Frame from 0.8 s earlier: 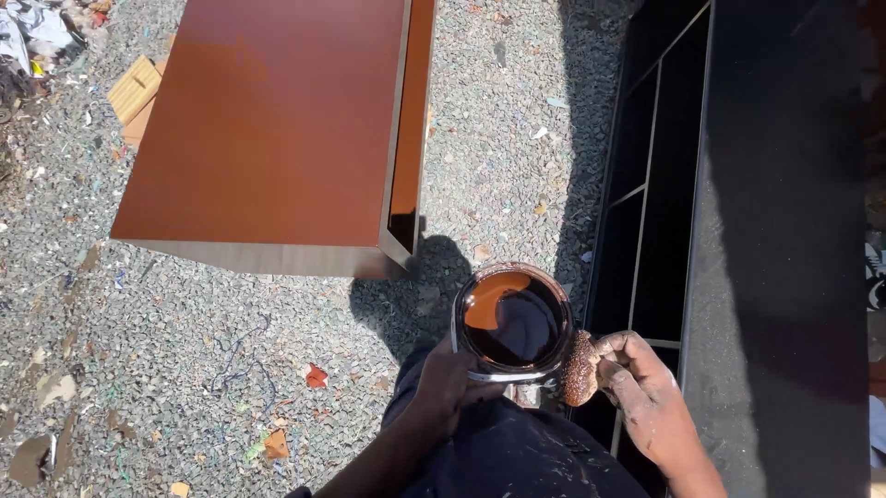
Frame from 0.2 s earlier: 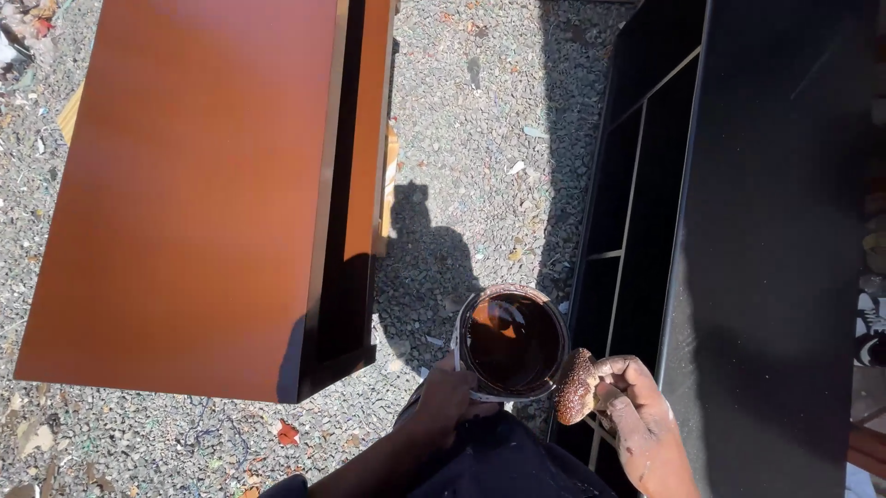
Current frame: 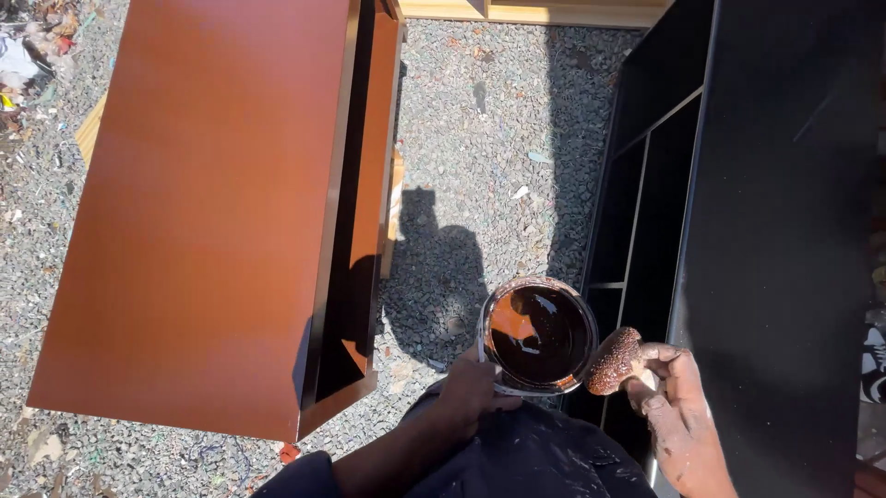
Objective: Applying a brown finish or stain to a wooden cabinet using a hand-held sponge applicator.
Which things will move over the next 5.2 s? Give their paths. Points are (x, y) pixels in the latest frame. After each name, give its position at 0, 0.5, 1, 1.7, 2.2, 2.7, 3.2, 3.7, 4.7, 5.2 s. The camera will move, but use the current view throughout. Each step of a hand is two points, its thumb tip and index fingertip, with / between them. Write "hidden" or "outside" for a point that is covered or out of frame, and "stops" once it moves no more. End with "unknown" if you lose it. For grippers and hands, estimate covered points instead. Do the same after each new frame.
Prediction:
open can of brown stain: (537, 336) (599, 253) (656, 205) (651, 187) (628, 197) (627, 190) (635, 188) (637, 189) (624, 191) (610, 191)
brown-stained sponge applicator: (619, 362) (667, 283) (751, 194) (717, 208) (679, 208) (677, 213) (679, 213) (678, 217) (666, 228) (660, 237)
left hand: (500, 368)/(510, 342) (583, 298)/(571, 283) (635, 239)/(630, 226) (633, 207)/(617, 205) (611, 232)/(585, 221) (612, 226)/(592, 211) (620, 222)/(597, 209) (620, 222)/(600, 210) (607, 220)/(589, 210) (595, 218)/(579, 211)
right hand: (639, 388)/(631, 362) (663, 309)/(683, 275) (752, 219)/(767, 191) (719, 225)/(732, 208) (682, 216)/(688, 208) (681, 223)/(688, 212) (681, 221)/(687, 213) (685, 227)/(687, 216) (666, 233)/(672, 229) (658, 242)/(663, 238)

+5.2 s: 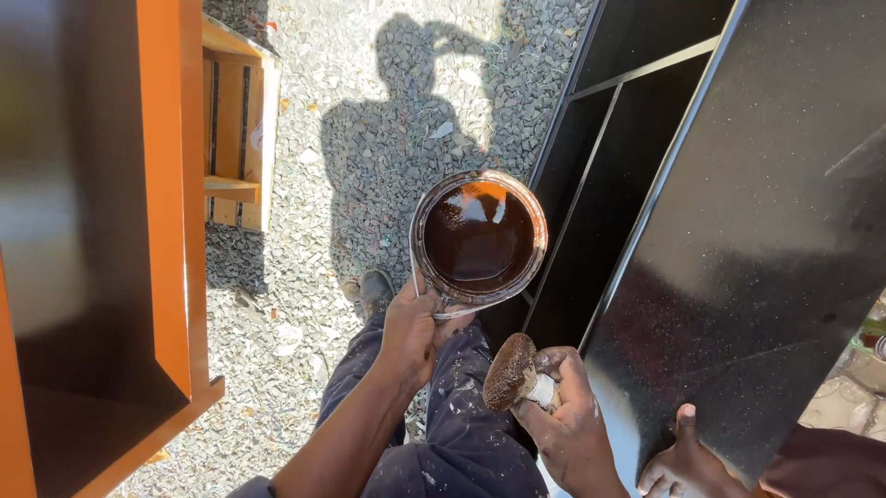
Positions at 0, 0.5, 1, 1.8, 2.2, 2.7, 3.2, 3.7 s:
open can of brown stain: (479, 238) (477, 250) (470, 241) (462, 243) (447, 233) (428, 222) (400, 201) (382, 200)
brown-stained sponge applicator: (514, 373) (504, 368) (499, 361) (477, 350) (475, 349) (467, 344) (460, 338) (443, 340)
left hand: (439, 297)/(430, 262) (434, 307)/(429, 268) (428, 300)/(418, 267) (420, 304)/(405, 269) (410, 295)/(406, 257) (392, 284)/(376, 256) (376, 268)/(360, 240) (359, 272)/(338, 247)
right hand: (503, 391)/(521, 368) (494, 383)/(514, 363) (607, 386)/(607, 427) (467, 367)/(487, 348) (465, 367)/(490, 348) (456, 362)/(483, 342) (450, 359)/(476, 337) (432, 359)/(460, 338)

